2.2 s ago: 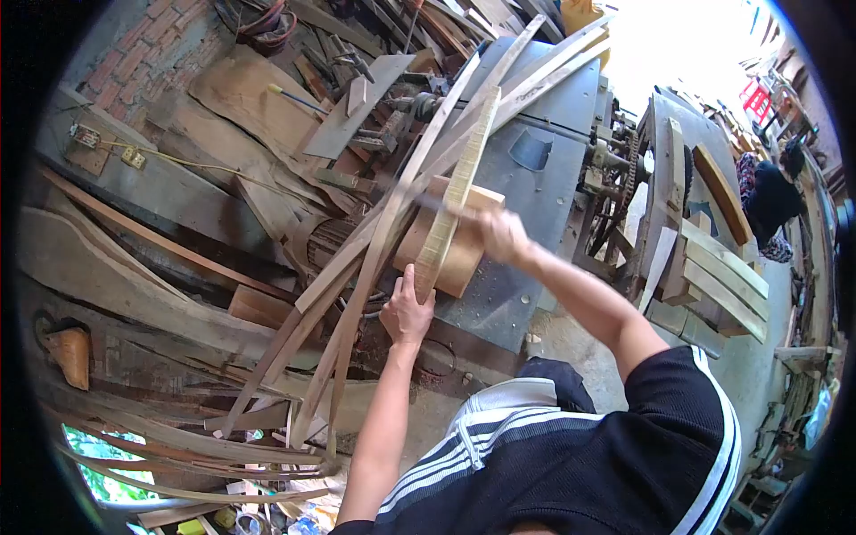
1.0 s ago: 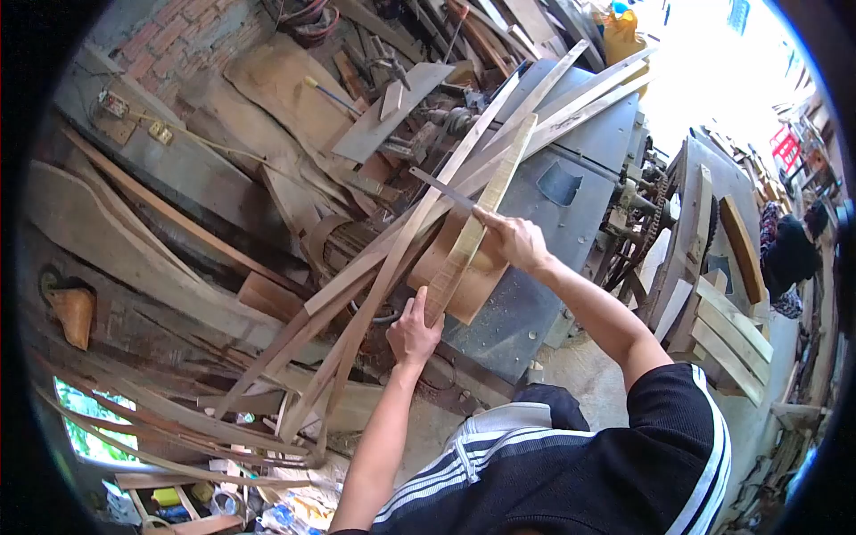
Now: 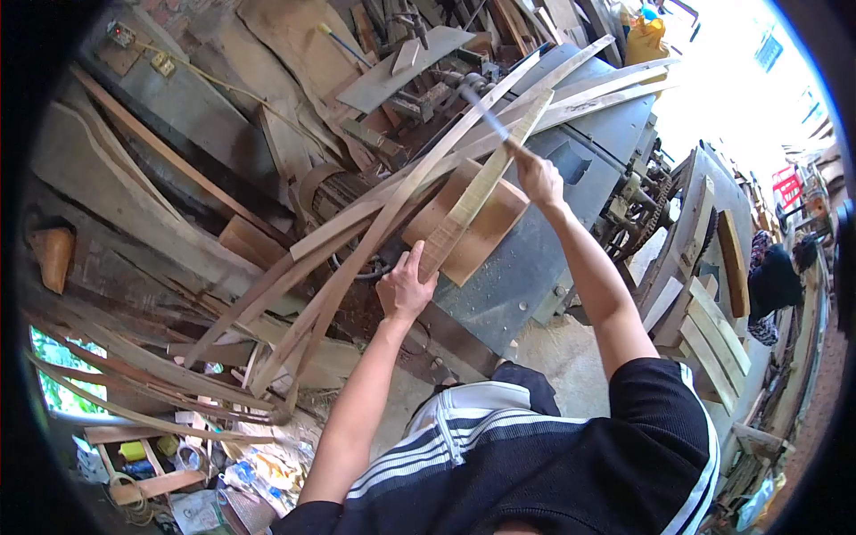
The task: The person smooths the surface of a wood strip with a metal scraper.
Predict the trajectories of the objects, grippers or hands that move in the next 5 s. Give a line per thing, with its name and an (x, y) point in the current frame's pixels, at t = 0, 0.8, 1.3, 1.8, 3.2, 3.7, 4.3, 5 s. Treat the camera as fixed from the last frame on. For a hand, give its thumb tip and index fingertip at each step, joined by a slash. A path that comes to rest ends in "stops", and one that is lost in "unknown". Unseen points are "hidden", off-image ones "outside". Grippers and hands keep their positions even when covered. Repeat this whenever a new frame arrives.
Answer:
curved pale wood strip: (477, 193) (457, 213) (452, 216) (454, 218) (387, 237) (458, 256) (457, 243) (457, 245)
metal scraper with wooden handle: (503, 134) (440, 203) (392, 286) (407, 240) (447, 126) (518, 186) (509, 187) (529, 163)
left hand: (436, 272)/(421, 239) (424, 292)/(405, 278) (420, 289)/(403, 277) (428, 290)/(406, 274) (389, 258)/(379, 228) (448, 270)/(449, 252) (469, 251)/(464, 214) (468, 232)/(472, 205)
right hand: (513, 160)/(510, 142) (462, 234)/(451, 214) (426, 307)/(405, 290) (432, 275)/(420, 252) (458, 117)/(455, 124) (528, 217)/(521, 198) (524, 220)/(521, 195) (539, 198)/(536, 169)

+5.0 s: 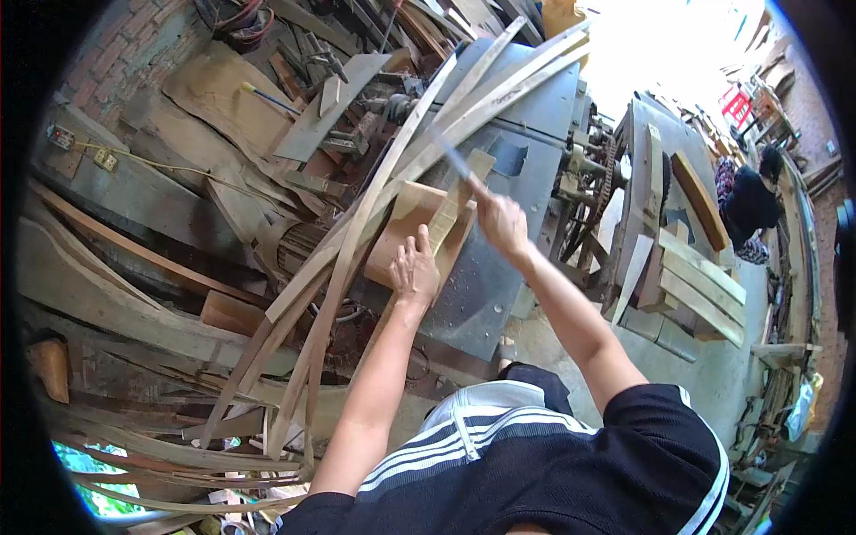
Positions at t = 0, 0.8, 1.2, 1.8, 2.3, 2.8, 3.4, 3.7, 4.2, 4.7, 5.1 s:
metal scraper with wooden handle: (464, 170) (464, 157) (474, 154) (503, 158) (458, 179) (485, 146) (473, 157) (485, 153) (511, 176) (432, 200) (446, 173)
right hand: (482, 201)/(472, 173) (481, 189)/(471, 167) (489, 186)/(481, 162) (514, 190)/(512, 171) (489, 209)/(472, 185) (498, 173)/(490, 154) (488, 189)/(479, 166) (501, 172)/(493, 158) (526, 191)/(519, 178) (466, 234)/(448, 208) (482, 196)/(468, 175)

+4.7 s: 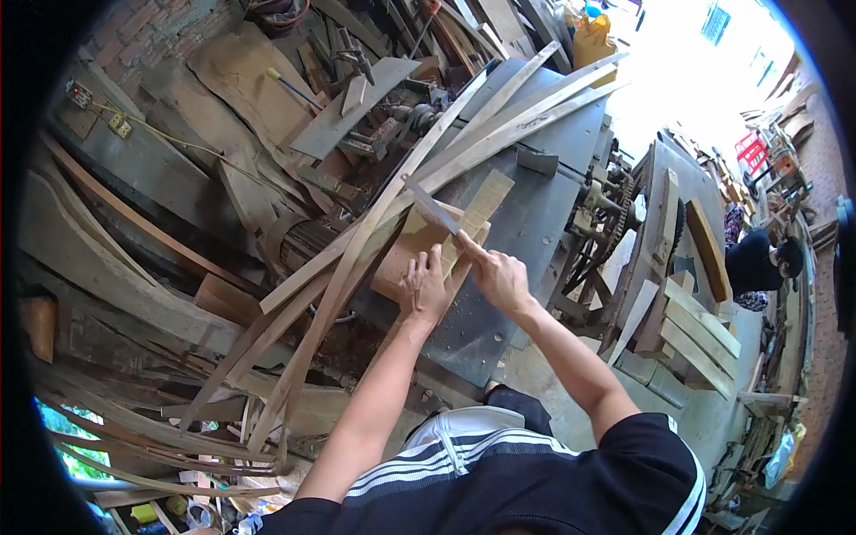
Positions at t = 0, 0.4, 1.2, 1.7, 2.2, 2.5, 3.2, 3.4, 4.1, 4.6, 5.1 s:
metal scraper with wooden handle: (448, 222) (466, 196) (469, 208) (475, 179) (469, 200) (484, 172) (503, 170) (482, 197) (485, 190) (502, 168) (511, 175)
right hand: (477, 260)/(462, 233) (498, 224)/(487, 202) (499, 237)/(485, 214) (493, 210)/(481, 188) (484, 220)/(471, 197) (503, 199)/(494, 178) (516, 197)/(509, 176) (503, 228)/(492, 206) (500, 223)/(494, 201) (514, 197)/(509, 176) (519, 206)/(517, 185)

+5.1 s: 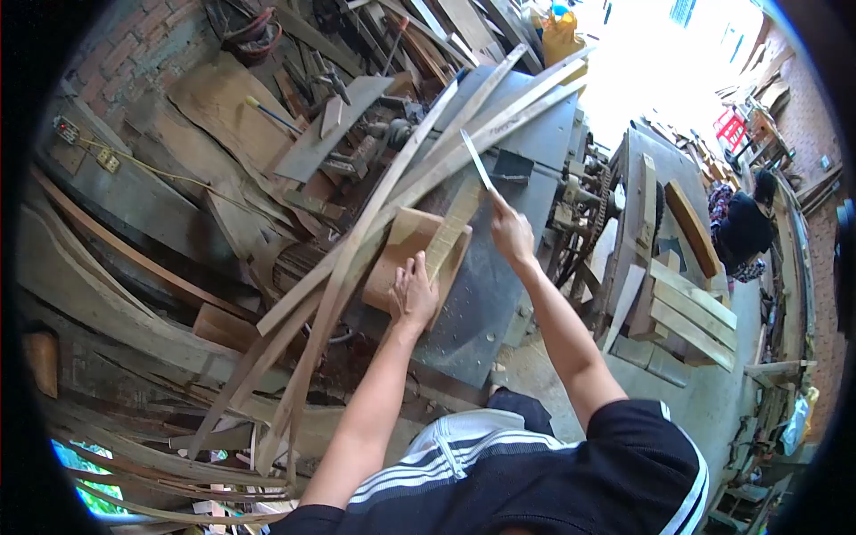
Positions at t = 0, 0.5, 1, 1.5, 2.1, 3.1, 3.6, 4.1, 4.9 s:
metal scraper with wooden handle: (486, 178) (484, 175) (469, 201) (450, 214) (464, 169) (472, 184) (471, 168) (459, 178) (458, 179)
right hand: (496, 207)/(492, 187) (496, 201)/(491, 182) (486, 229)/(479, 205) (478, 238)/(461, 218) (478, 199)/(471, 176) (490, 214)/(482, 194) (487, 198)/(480, 180) (475, 208)/(467, 187) (471, 209)/(464, 189)

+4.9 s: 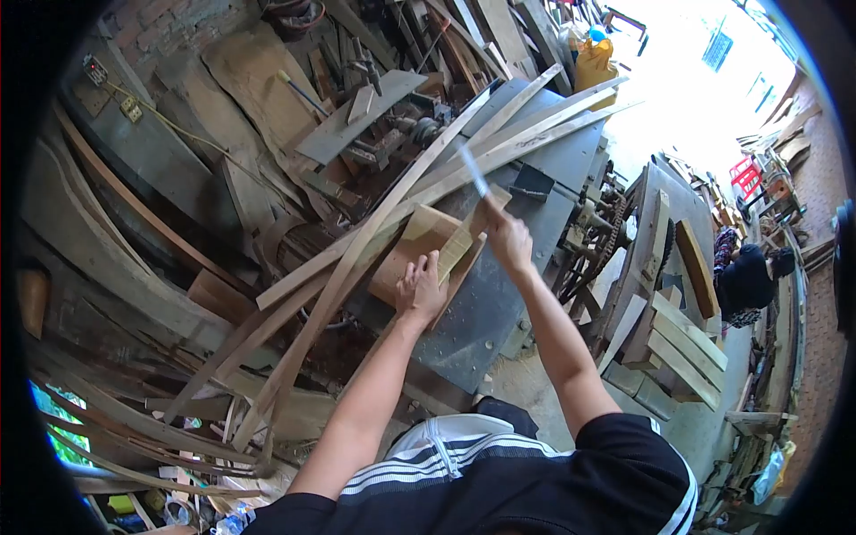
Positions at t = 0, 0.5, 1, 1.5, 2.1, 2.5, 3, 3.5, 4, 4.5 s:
metal scraper with wooden handle: (481, 186) (458, 226) (477, 216) (505, 189) (492, 212) (505, 183) (491, 182) (461, 205) (461, 212) (488, 179)
right hand: (490, 217)/(486, 196) (483, 257)/(471, 235) (498, 247)/(488, 224) (517, 223)/(513, 206) (507, 240)/(502, 219) (522, 214)/(520, 195) (501, 210)/(497, 189) (478, 240)/(470, 213) (485, 241)/(474, 220) (497, 213)/(489, 195)

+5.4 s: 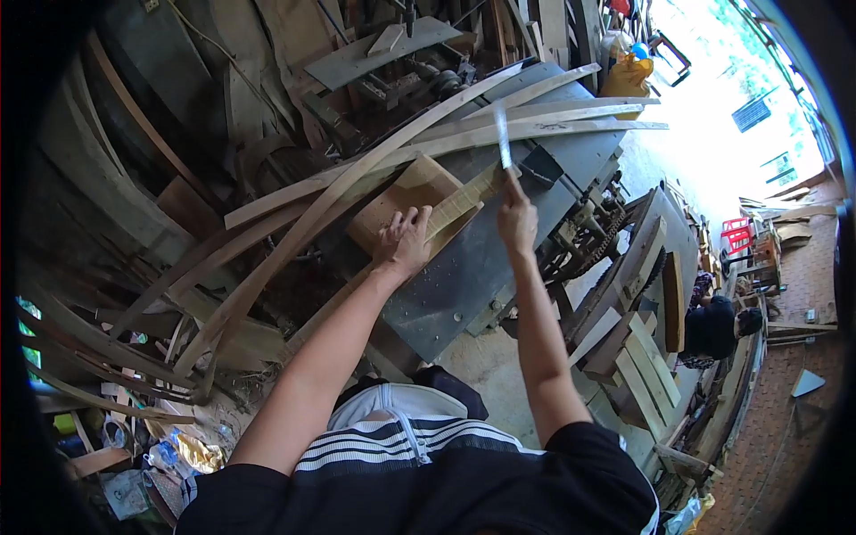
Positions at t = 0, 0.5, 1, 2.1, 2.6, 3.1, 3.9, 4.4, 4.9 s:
curved pale wood strip: (404, 245) (401, 240) (383, 242) (336, 290) (346, 272) (344, 266) (347, 261) (354, 261) (344, 269)
metal scraper with wooden handle: (506, 156) (537, 169) (475, 144) (387, 215) (380, 219) (408, 226) (432, 215) (477, 180) (455, 208)
left hand: (427, 239)/(425, 213) (433, 234)/(425, 205) (421, 235)/(403, 193) (333, 314)/(327, 261) (338, 302)/(335, 244) (333, 299)/(336, 242) (329, 294)/(338, 240) (330, 291)/(345, 237) (324, 301)/(334, 245)
right hand: (508, 191)/(511, 166) (536, 190)/(536, 176) (484, 180)/(485, 158) (414, 259)/(405, 229) (414, 260)/(399, 227) (439, 258)/(422, 220) (450, 240)/(438, 211) (485, 218)/(481, 187) (468, 230)/(460, 200)

